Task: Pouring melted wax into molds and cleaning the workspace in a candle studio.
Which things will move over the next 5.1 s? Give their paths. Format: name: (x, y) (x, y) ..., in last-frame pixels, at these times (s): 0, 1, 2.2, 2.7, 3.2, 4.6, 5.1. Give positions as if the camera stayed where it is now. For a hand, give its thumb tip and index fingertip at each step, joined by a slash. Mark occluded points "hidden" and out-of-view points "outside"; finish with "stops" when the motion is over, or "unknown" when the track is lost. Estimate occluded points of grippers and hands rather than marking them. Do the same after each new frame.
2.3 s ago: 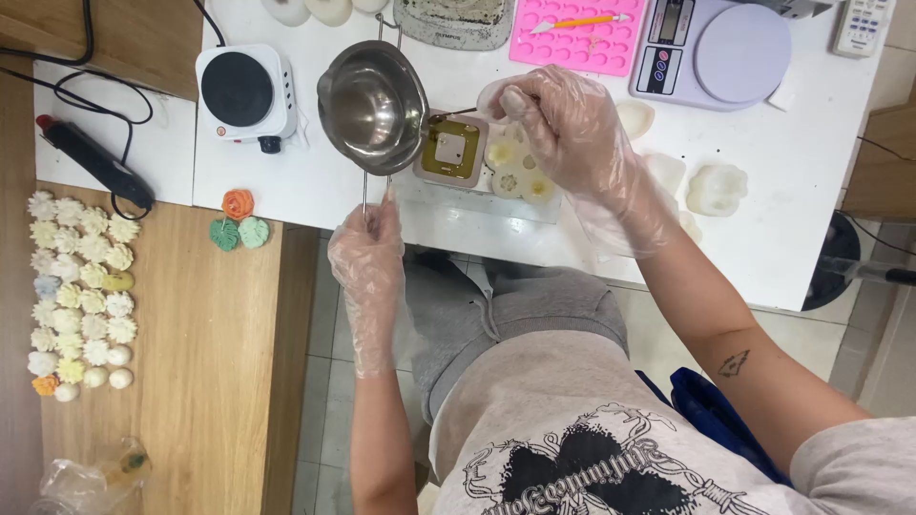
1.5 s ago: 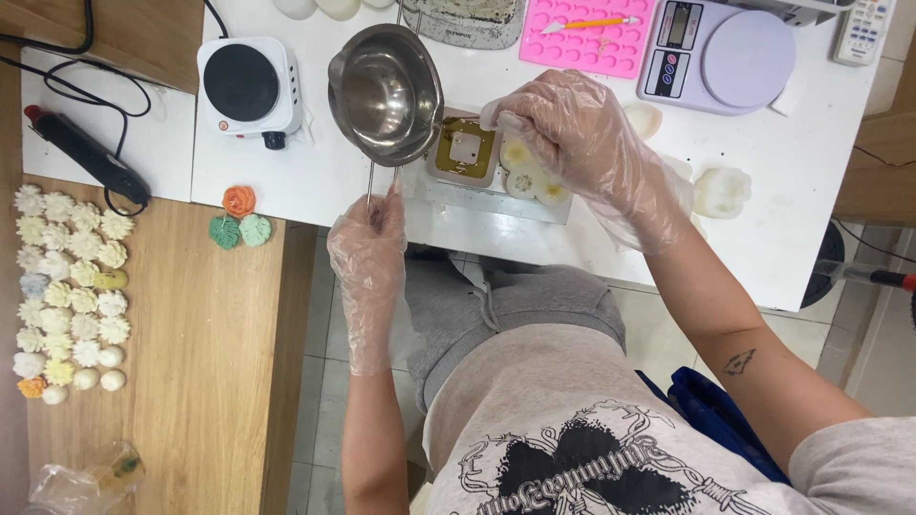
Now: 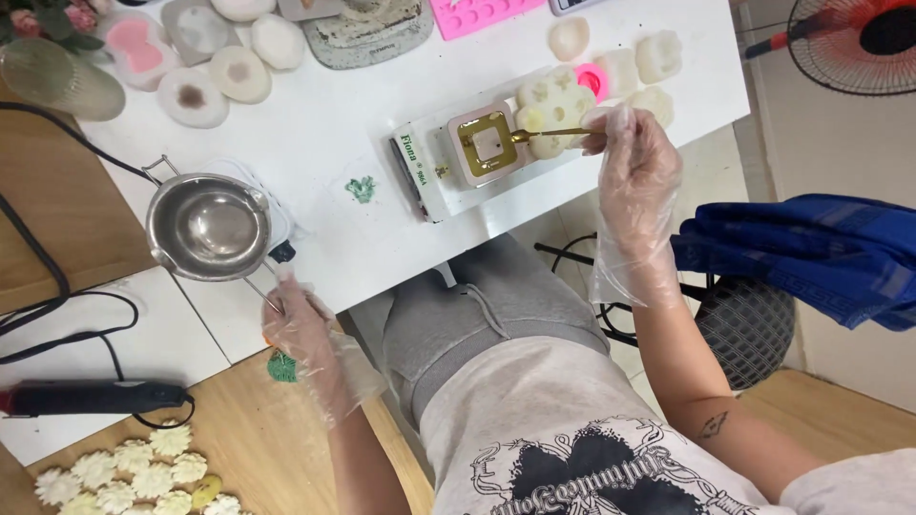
stainless steel melting pot: (209, 226) (255, 199) stops
small gold spoon: (558, 133) (534, 127) (535, 119) (535, 113) (522, 128) (524, 120) (554, 122)
left hand: (283, 266)/(305, 294) (235, 325)/(178, 353) (343, 244)/(287, 260) (338, 248)/(285, 262) (339, 244)/(282, 261) (339, 249)/(289, 269) (343, 248)/(287, 267)
right hand: (618, 114)/(596, 127) (564, 105)/(558, 118) (554, 98)/(551, 110) (557, 92)/(554, 108) (541, 108)/(542, 119) (546, 100)/(544, 111) (570, 103)/(574, 116)

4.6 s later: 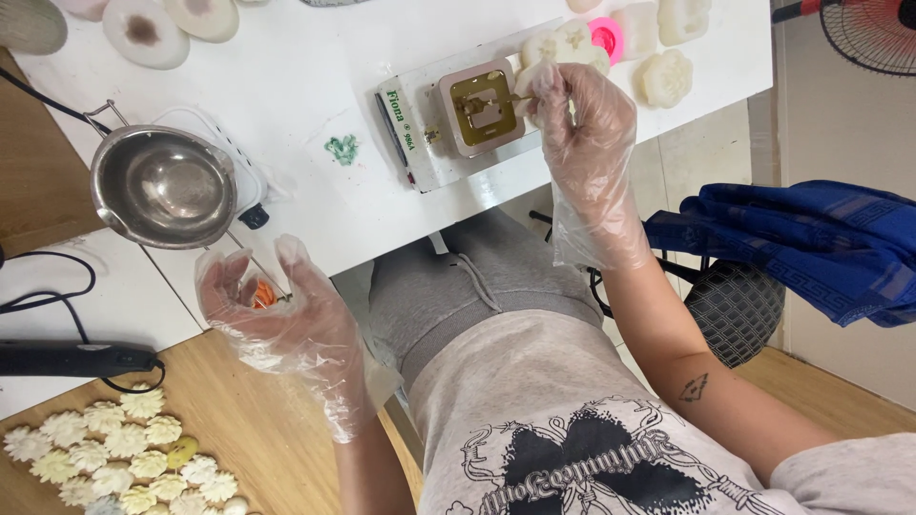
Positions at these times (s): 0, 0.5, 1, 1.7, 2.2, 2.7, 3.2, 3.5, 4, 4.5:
small gold spoon: (512, 99) (549, 104) (514, 85) (501, 119) (500, 104) (499, 88) (503, 106) (489, 122) (489, 51) (490, 53)
left hand: (286, 244)/(225, 267) (290, 242)/(224, 264) (287, 246)/(223, 265) (285, 240)/(215, 261) (291, 239)/(225, 260) (291, 241)/(226, 260) (307, 241)/(239, 264) (323, 263)/(263, 294) (355, 320)/(311, 362) (362, 320)/(321, 367)
right hand: (540, 78)/(539, 88) (569, 83)/(573, 97) (512, 69)/(520, 76) (514, 93)/(516, 110) (499, 109)/(506, 113) (513, 82)/(520, 88) (527, 101)/(535, 92) (507, 117)/(504, 101) (482, 66)/(483, 50) (485, 50)/(490, 37)

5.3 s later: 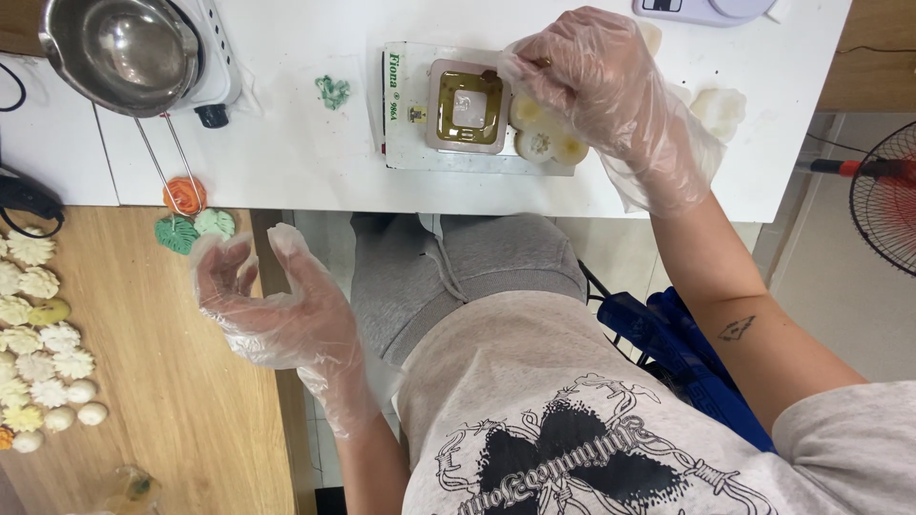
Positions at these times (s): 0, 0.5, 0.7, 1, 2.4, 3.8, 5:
small gold spoon: (532, 64) (552, 70) (541, 72) (532, 92) (521, 86) (536, 112) (563, 91)
left hand: (281, 233)/(219, 247) (277, 228)/(216, 244) (276, 228)/(213, 242) (269, 225)/(215, 241) (282, 220)/(225, 223) (296, 214)/(240, 218) (306, 212)/(244, 208)
right hand: (515, 77)/(526, 65) (533, 70)/(550, 72) (522, 76)/(543, 73) (512, 99)/(533, 100) (532, 64)/(541, 70) (549, 104)/(561, 114) (587, 76)/(585, 99)

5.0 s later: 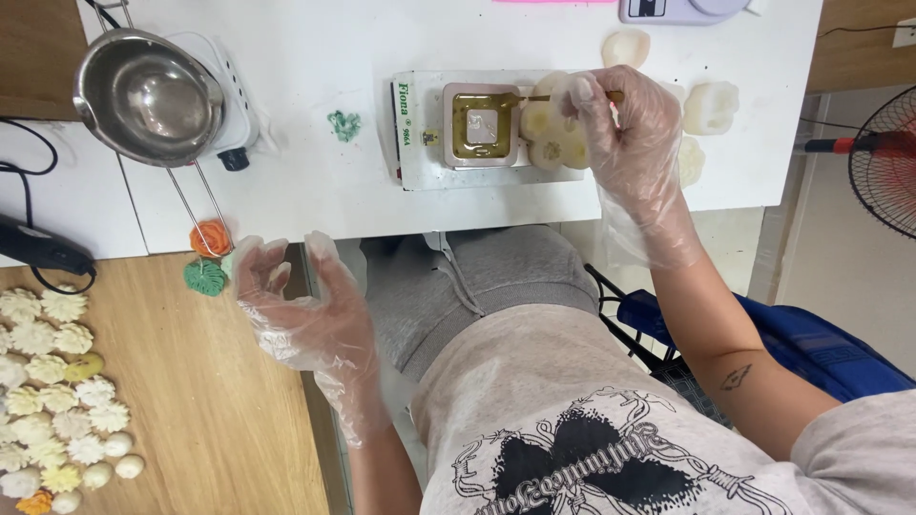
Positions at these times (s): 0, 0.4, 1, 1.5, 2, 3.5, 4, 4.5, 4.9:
small gold spoon: (555, 97) (566, 93) (243, 124) (230, 79) stops
orange-handled sculpting tool with white blade: hidden hidden outside outside outside (575, 194) (574, 154) (553, 130) (546, 122)
left hand: (317, 240)/(257, 243) (310, 246)/(255, 252) (256, 260)/(198, 271) (247, 221)/(181, 220) (370, 223)/(321, 237) (507, 190)/(466, 90) (484, 145)/(471, 164) (463, 141)/(468, 164) (456, 142)/(464, 166)
right hand: (577, 81)/(576, 102) (648, 53)/(613, 79) (245, 120)/(254, 117) (652, 2)/outside outside (582, 214)/(589, 198) (577, 176)/(586, 164) (556, 151)/(563, 141) (546, 140)/(554, 132)

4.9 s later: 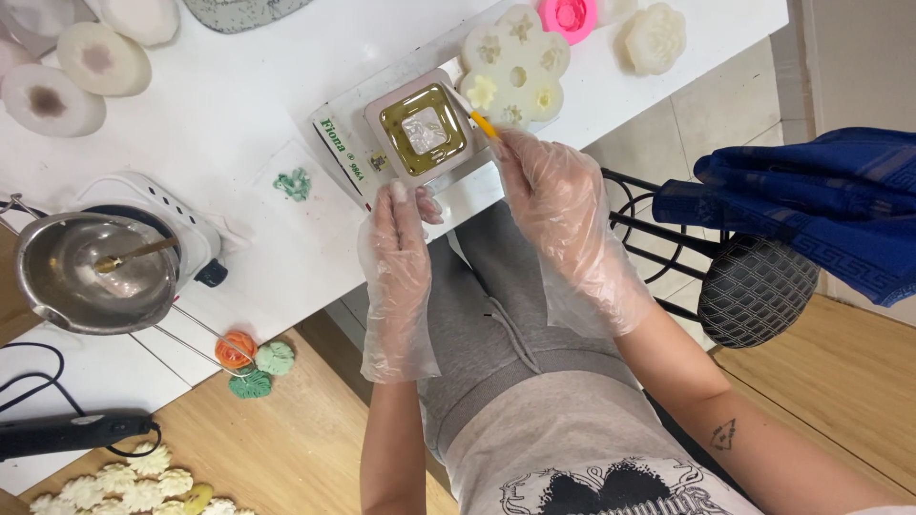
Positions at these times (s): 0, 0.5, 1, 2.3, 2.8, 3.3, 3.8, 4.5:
stainless steel melting pot: (97, 273) (97, 273) (97, 273) (97, 273) (97, 273) (99, 261) (107, 229) (92, 245)
orange-handled sculpting tool with white blade: (488, 129) (486, 133) (486, 137) (503, 201) (232, 278) (212, 284) (207, 267) (505, 294)
left hand: (402, 189)/(424, 202) (401, 194)/(422, 205) (400, 196)/(423, 203) (416, 214)/(418, 208) (220, 363)/(168, 390) (218, 313)/(256, 294) (229, 288)/(260, 273) (214, 304)/(239, 286)
right hand: (499, 149)/(503, 135) (498, 150)/(499, 136) (500, 154)/(499, 140) (537, 204)/(508, 218) (261, 295)/(242, 277) (264, 287)/(210, 282) (225, 290)/(225, 264) (534, 299)/(513, 279)

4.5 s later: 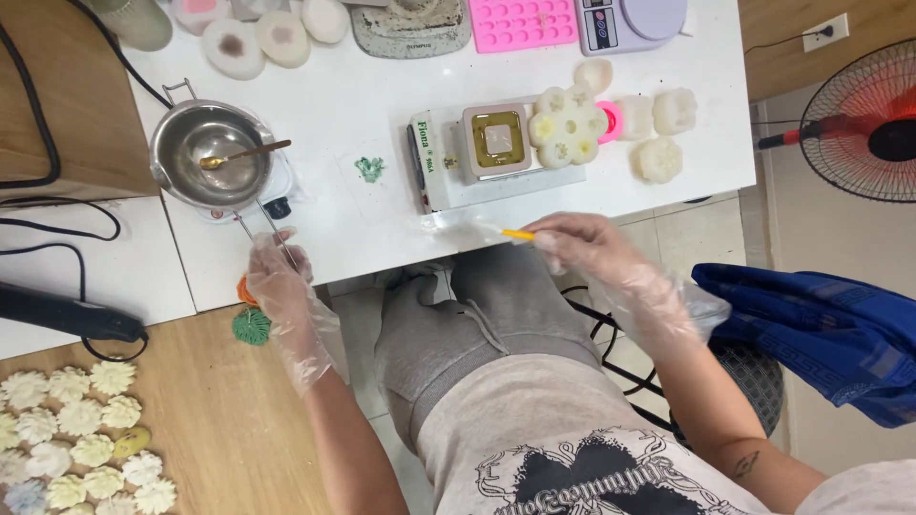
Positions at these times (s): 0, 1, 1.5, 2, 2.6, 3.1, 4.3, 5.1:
stainless steel melting pot: (212, 154) (249, 137) (249, 137) (249, 137) (249, 137) (249, 137) (257, 141) (242, 142)
orange-handled sculpting tool with white blade: (521, 235) (549, 109) (537, 117) (538, 119) (541, 124) (555, 142) (343, 175) (443, 214)
left hand: (265, 236)/(288, 234) (491, 193)/(462, 175) (496, 199)/(462, 172) (490, 204)/(454, 180) (490, 205)/(453, 183) (464, 216)/(432, 194) (316, 221)/(347, 217) (295, 222)/(331, 224)
right hand: (541, 240)/(524, 239) (568, 110)/(563, 100) (558, 121)/(553, 109) (559, 123)/(555, 110) (560, 126)/(556, 115) (588, 131)/(571, 128) (368, 190)/(349, 168) (473, 233)/(450, 202)

